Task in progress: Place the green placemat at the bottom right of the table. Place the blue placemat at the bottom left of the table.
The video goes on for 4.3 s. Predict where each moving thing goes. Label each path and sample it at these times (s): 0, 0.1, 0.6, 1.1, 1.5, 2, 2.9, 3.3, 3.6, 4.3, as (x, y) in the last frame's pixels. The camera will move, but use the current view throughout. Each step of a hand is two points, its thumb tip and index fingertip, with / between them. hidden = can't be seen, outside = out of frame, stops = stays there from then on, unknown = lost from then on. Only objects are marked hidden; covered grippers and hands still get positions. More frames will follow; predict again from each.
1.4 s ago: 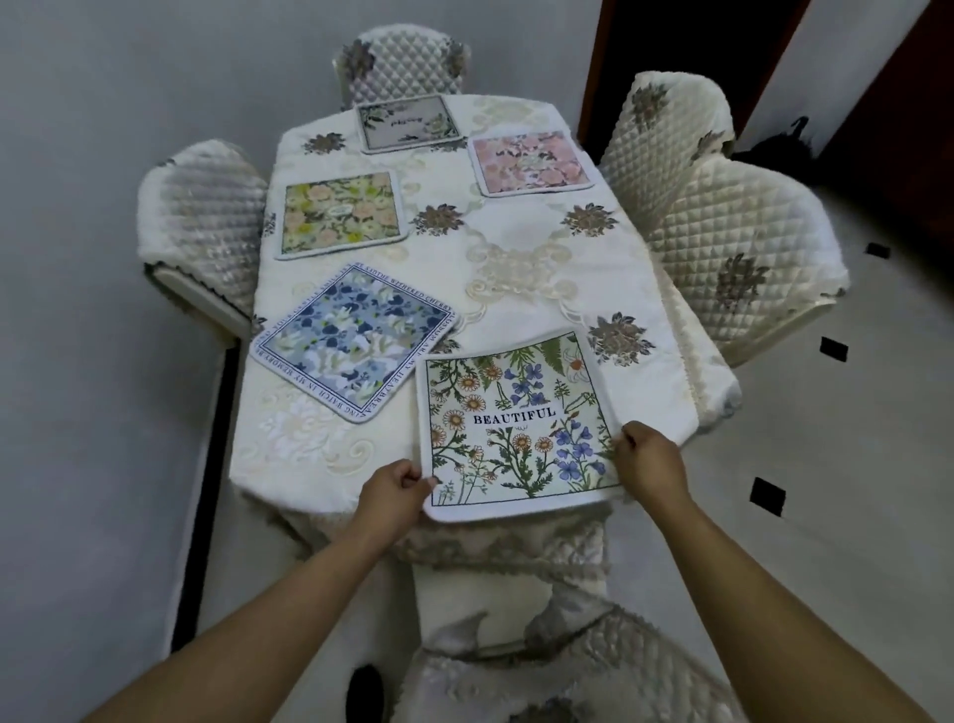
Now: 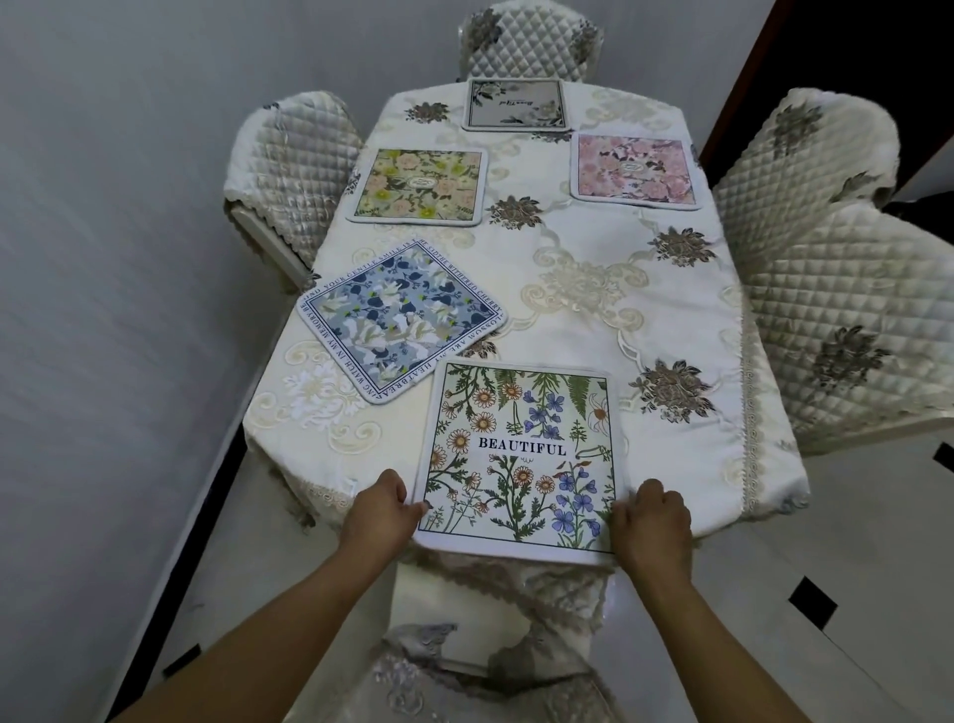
blue floral placemat with lettered border: (401, 316) (401, 316) (401, 316) (401, 316) (401, 316) (398, 317) (384, 315) (385, 314) (431, 357) outside
left hand: (423, 503)/(398, 504) (425, 503)/(405, 497) (451, 486)/(442, 486) (318, 424)/(310, 430) (283, 321)/(275, 328) (339, 271)/(328, 276) (323, 272)/(334, 275) (317, 265)/(310, 269) (349, 286)/(312, 284) (583, 706)/(513, 698)
right hand: (623, 514)/(642, 513) (618, 517)/(631, 509) (571, 513)/(565, 503) (565, 501)/(559, 501) (428, 400)/(430, 404) (417, 356)/(428, 364) (429, 350)/(423, 354) (437, 362)/(419, 353) (491, 447)/(473, 456) outside

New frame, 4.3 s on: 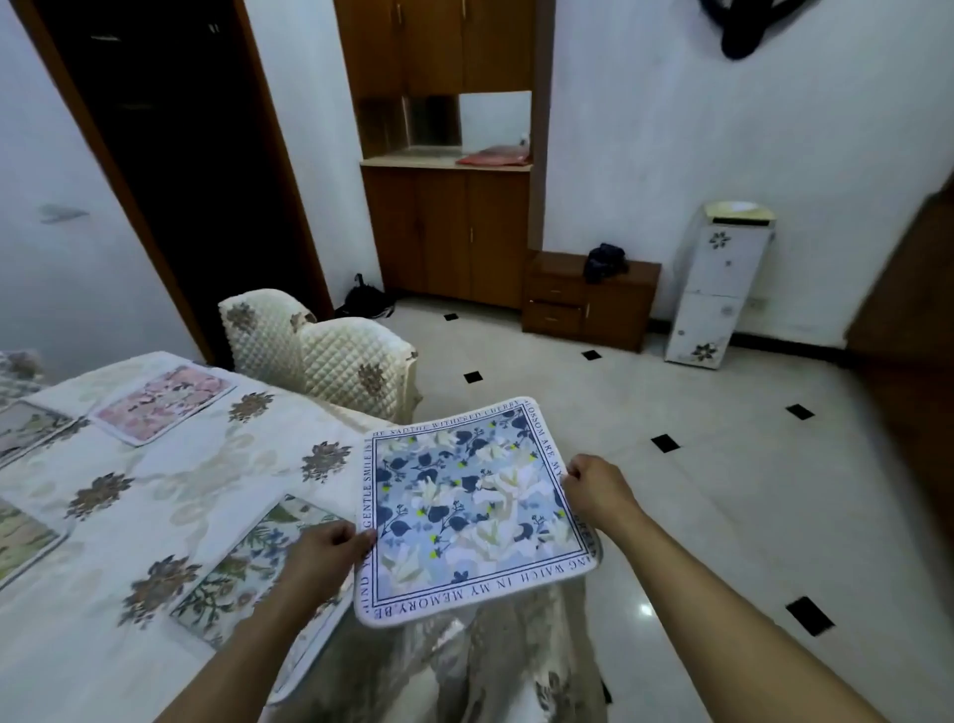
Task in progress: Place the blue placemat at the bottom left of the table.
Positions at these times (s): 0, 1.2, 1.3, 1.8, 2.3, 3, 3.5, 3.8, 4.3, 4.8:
blue floral placemat with lettered border: (468, 505) (621, 346) (627, 331) (534, 283) (410, 284) (310, 314) (282, 377) (268, 406) (274, 417) (276, 378)
left hand: (371, 532)/(349, 558) (572, 354)/(574, 365) (580, 337)/(581, 346) (506, 290)/(509, 299) (399, 299)/(406, 305) (334, 330)/(348, 328) (314, 387)/(323, 394) (305, 415)/(316, 413) (314, 426)/(322, 434) (298, 380)/(294, 396)
right hand: (571, 480)/(577, 489) (682, 327)/(684, 333) (687, 314)/(689, 318) (569, 270)/(572, 272) (424, 266)/(427, 268) (284, 300)/(290, 303) (247, 363)/(253, 362) (239, 392)/(243, 392) (241, 403)/(242, 398) (244, 356)/(233, 361)

